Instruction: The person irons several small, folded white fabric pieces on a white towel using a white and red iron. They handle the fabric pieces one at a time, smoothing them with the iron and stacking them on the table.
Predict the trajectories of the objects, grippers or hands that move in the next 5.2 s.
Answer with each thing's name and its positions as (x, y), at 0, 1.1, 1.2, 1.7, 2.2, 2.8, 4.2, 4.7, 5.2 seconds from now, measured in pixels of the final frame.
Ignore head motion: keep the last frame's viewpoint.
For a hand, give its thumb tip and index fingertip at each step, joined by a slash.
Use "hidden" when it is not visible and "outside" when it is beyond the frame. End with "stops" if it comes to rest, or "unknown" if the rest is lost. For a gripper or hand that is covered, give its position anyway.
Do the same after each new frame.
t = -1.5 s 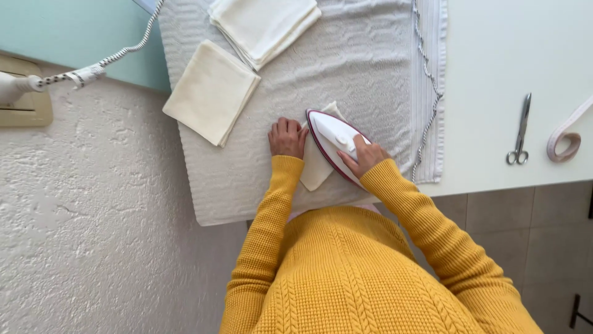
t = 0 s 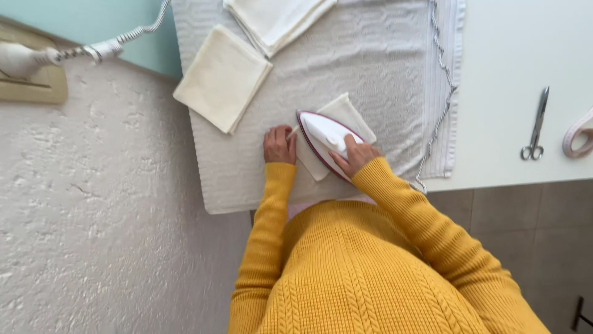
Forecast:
white and red iron: (331, 142) (304, 153) (308, 156) (299, 155) (305, 161) (305, 159) (312, 149) (317, 142) (321, 139)
left hand: (294, 133)/(288, 129) (272, 155)/(264, 143) (271, 155)/(263, 143) (269, 158)/(261, 147) (267, 160)/(262, 148) (266, 159)/(261, 147) (279, 168)/(283, 150) (283, 164)/(287, 149) (299, 157)/(286, 138)
right hand: (332, 154)/(351, 147) (306, 163)/(326, 156) (309, 166)/(328, 158) (301, 164)/(321, 154) (306, 168)/(327, 160) (305, 166)/(327, 159) (312, 153)/(335, 148) (318, 146)/(340, 143) (322, 142)/(345, 138)

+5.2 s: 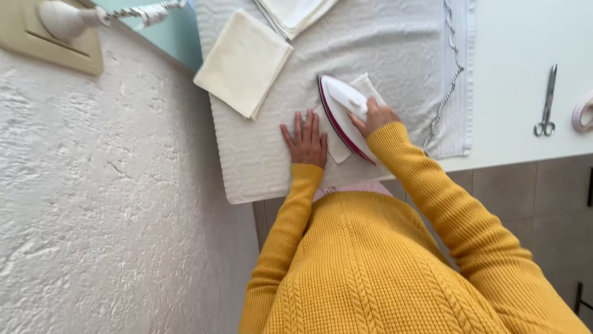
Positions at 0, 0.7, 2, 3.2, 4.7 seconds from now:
white and red iron: (348, 114) (357, 110) (404, 116) (375, 91) (335, 100)
folded white fabric piece: (350, 118) (350, 118) (368, 99) (386, 92) (391, 64)
left hand: (326, 133)/(314, 113) (323, 131)/(322, 111) (346, 106)/(331, 86) (333, 104)/(323, 106) (311, 122)/(312, 120)
right hand: (350, 117)/(372, 113) (359, 110)/(379, 106) (404, 114)/(428, 112) (378, 92)/(396, 83) (334, 108)/(351, 98)

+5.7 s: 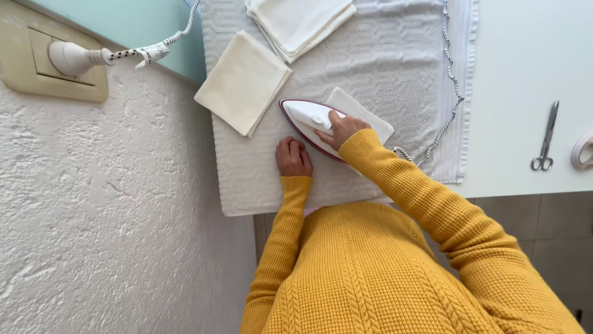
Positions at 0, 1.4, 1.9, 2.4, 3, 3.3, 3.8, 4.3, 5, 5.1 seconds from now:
white and red iron: (317, 125) (327, 119) (331, 112) (336, 106) (331, 137) (330, 138) (336, 144) (339, 147) (379, 133) (381, 128)
left hand: (301, 149)/(300, 148) (299, 150)/(304, 135) (299, 149)/(303, 134) (299, 148)/(303, 135) (296, 149)/(295, 146) (295, 149)/(294, 148) (295, 149)/(294, 151) (296, 148)/(294, 148) (327, 145)/(321, 121) (327, 144)/(321, 120)
right hand: (316, 133)/(336, 121) (326, 124)/(346, 113) (330, 115)/(351, 103) (336, 109)/(358, 100) (330, 145)/(349, 137) (328, 146)/(349, 137) (336, 151)/(356, 143) (338, 154)/(358, 145) (376, 134)/(400, 133) (379, 129)/(403, 130)

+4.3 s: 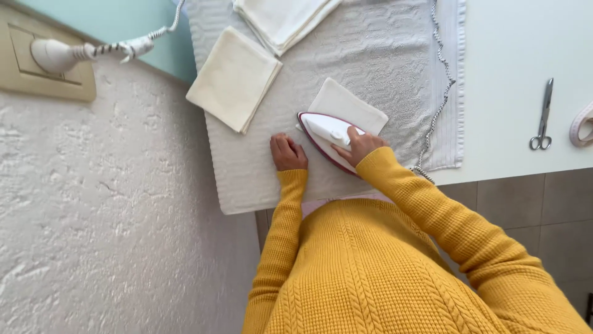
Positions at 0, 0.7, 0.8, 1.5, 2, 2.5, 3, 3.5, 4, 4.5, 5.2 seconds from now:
white and red iron: (334, 139) (373, 122) (375, 117) (430, 97) (381, 108) (343, 115) (314, 130) (309, 132) (310, 130) (319, 125) (338, 116)
folded white fabric piece: (345, 116) (345, 116) (345, 116) (369, 99) (340, 111) (338, 117) stops
left hand: (290, 142)/(289, 142) (322, 137)/(314, 114) (322, 136)/(314, 113) (345, 92)/(335, 91) (310, 127)/(298, 126) (291, 141)/(277, 123) (287, 144)/(272, 125) (284, 145)/(271, 125) (284, 143)/(271, 123) (288, 146)/(274, 125) (313, 131)/(295, 108)
right hand: (333, 146)/(353, 136) (370, 123)/(394, 122) (373, 119)/(397, 118) (429, 93)/(453, 93) (385, 110)/(401, 106) (343, 115)/(358, 115) (309, 136)/(330, 133) (306, 136)/(328, 132) (308, 134)/(330, 131) (317, 126)/(339, 124) (337, 117)/(359, 114)

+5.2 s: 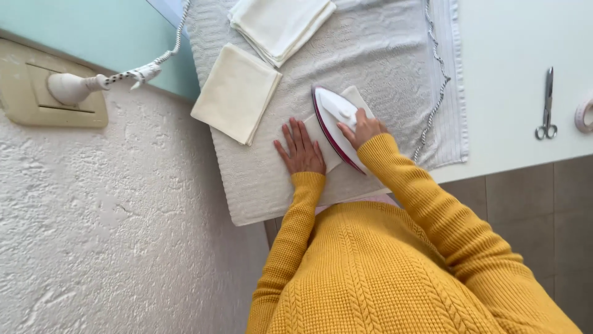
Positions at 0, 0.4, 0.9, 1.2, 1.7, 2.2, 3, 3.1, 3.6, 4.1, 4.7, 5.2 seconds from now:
white and red iron: (340, 124) (344, 120) (352, 119) (356, 119) (363, 118) (368, 118) (422, 95) stops
folded white fabric piece: (339, 128) (339, 128) (339, 128) (339, 128) (339, 128) (339, 128) (349, 133) (350, 140) (295, 113) (232, 92) (235, 89) (237, 93)
folded white fabric piece: (281, 21) (281, 21) (281, 21) (281, 21) (281, 21) (281, 21) (281, 21) (281, 21) (281, 21) (281, 21) (281, 21) outside
left hand: (317, 141)/(298, 120) (326, 137)/(309, 116) (327, 136)/(309, 115) (327, 135)/(310, 114) (327, 135)/(310, 114) (327, 134)/(311, 113) (326, 139)/(316, 133) (330, 143)/(323, 137) (276, 137)/(266, 129) (224, 120)/(198, 117) (221, 116)/(187, 109) (253, 98)/(228, 77)
right hand: (339, 125)/(360, 122) (345, 121)/(367, 116) (351, 118)/(371, 116) (356, 117)/(377, 109) (362, 117)/(383, 112) (368, 116)/(387, 113) (361, 109)/(351, 84) (355, 119)/(341, 102) (306, 92)/(304, 83) (245, 70)/(245, 53) (250, 62)/(248, 48) (278, 48)/(278, 43)

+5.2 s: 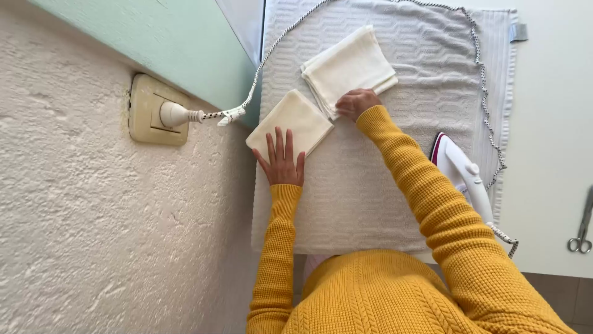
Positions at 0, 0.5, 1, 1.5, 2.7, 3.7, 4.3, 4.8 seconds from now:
white and red iron: (461, 178) (461, 178) (457, 188) (452, 203) (378, 202) (377, 210) stops
folded white fabric piece: (349, 68) (362, 87) (396, 171) (372, 199) (364, 199) stops
left hand: (304, 151)/(288, 130) (331, 145)/(340, 136) (395, 169)/(396, 161) (347, 198)/(347, 194) (345, 189)/(339, 179) (333, 198)/(331, 192) (331, 185)/(328, 185) (341, 191)/(337, 189)
right hand: (335, 110)/(337, 106) (364, 119)/(367, 120) (459, 196)/(483, 189) (454, 206)/(466, 207) (377, 209)/(396, 206) (375, 214)/(396, 215) stops

